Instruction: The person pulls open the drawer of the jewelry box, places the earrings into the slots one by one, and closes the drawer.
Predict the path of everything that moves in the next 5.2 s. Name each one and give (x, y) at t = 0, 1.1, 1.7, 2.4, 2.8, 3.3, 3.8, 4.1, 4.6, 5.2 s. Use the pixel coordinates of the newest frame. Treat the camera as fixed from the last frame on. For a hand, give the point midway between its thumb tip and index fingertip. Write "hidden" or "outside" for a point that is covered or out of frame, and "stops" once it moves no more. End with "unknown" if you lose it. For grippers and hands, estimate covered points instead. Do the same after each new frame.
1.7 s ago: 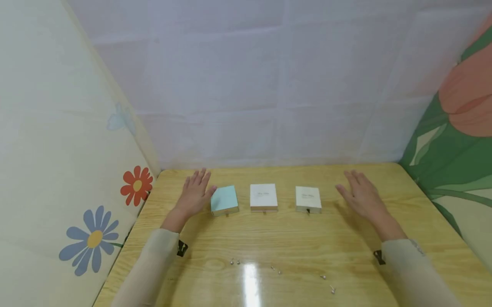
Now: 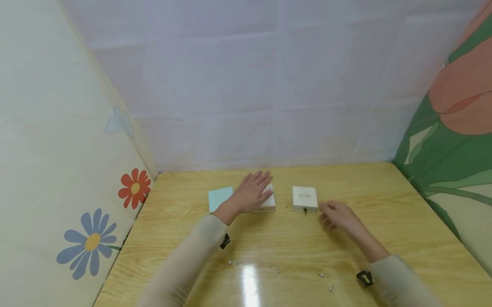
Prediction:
left hand: (276, 185) (298, 187) unknown
right hand: (325, 210) (308, 220) (307, 218) (306, 217) (307, 218) (307, 219) (308, 220) (308, 221) (308, 224) (309, 226)

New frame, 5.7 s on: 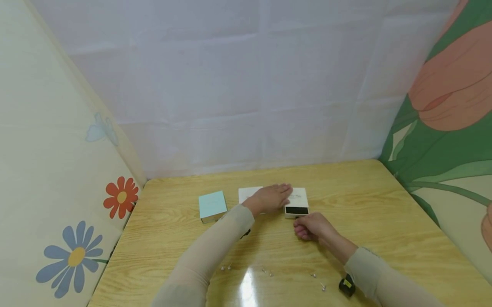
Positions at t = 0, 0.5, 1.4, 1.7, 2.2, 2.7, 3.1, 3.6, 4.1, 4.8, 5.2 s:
right hand: (299, 228) (299, 229) (300, 232) (300, 233) (300, 235) (300, 236) (300, 237) (309, 247) (310, 263) (312, 275) (315, 278)

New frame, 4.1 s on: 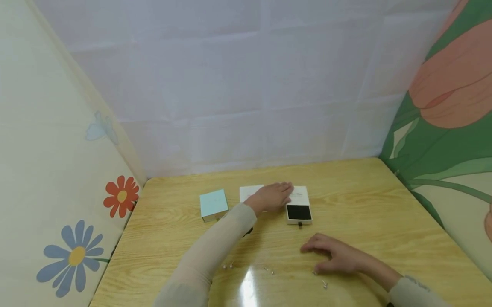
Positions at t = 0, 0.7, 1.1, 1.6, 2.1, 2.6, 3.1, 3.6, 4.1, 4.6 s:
pearl stud earring: (315, 273) (315, 273) (313, 272) (312, 267) (311, 255) (309, 245) (306, 233) (304, 224) (302, 217) (300, 213)
right hand: (313, 262) (315, 273) (318, 276) (317, 271) (314, 260) (313, 250) (311, 236) (309, 227) (306, 218) (304, 216)

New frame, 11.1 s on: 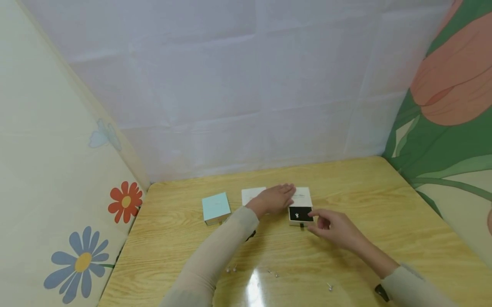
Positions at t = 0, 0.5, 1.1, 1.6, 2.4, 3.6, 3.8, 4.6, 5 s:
pearl stud earring: (331, 287) (331, 287) (331, 287) (331, 287) (331, 287) (328, 270) (326, 267) (322, 252) (319, 246)
right hand: (313, 224) (320, 251) (326, 276) (329, 283) (331, 292) (331, 277) (330, 274) (326, 260) (324, 252)

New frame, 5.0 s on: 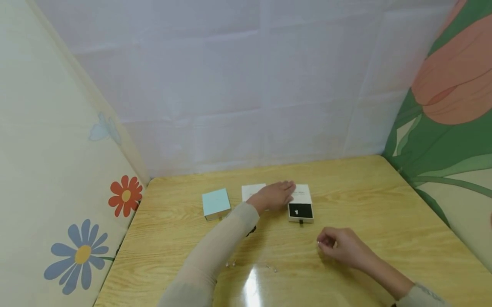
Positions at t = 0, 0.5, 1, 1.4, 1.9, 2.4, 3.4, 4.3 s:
pearl stud earring: (318, 243) (315, 232) (313, 222) (310, 214) (307, 210) stops
right hand: (324, 249) (321, 237) (318, 225) (315, 216) (311, 212) stops

